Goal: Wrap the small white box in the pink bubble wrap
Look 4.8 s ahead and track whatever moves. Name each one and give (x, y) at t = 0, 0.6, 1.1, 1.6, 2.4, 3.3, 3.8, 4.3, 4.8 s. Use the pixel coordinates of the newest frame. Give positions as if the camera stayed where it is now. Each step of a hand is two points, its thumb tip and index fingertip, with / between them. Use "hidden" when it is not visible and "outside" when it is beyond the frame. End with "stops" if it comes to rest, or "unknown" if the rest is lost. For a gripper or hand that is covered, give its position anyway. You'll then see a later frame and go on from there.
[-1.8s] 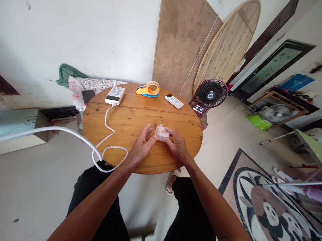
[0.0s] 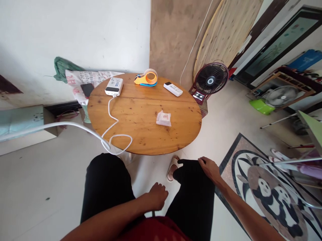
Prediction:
small white box in pink bubble wrap: (164, 118) (164, 118) (164, 118) (164, 118) (161, 114) (163, 114) (162, 114) (161, 113) (159, 112)
pale low stool: (155, 211) (150, 199) (151, 196) (151, 196) hidden hidden hidden hidden hidden
left hand: (162, 203)/(164, 198) (156, 188)/(157, 185) (165, 153)/(171, 151) (159, 109)/(159, 108) (159, 107)/(156, 104) (159, 107)/(158, 105) (159, 107)/(158, 105) (158, 107)/(156, 104) (157, 105)/(152, 102)
right hand: (199, 159)/(198, 162) (194, 148)/(193, 150) (206, 141)/(204, 137) (174, 106)/(168, 105) (168, 96)/(160, 101) (167, 110)/(164, 106) (166, 115)/(161, 108) (164, 113)/(158, 106) (162, 117)/(157, 100)

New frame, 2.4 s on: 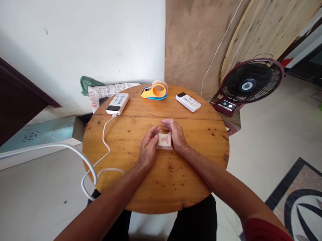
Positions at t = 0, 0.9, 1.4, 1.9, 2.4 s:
right hand: (172, 119)/(163, 123) (168, 142)/(165, 134) (168, 146)/(162, 136) (165, 144)/(157, 133) (162, 150)/(157, 125)

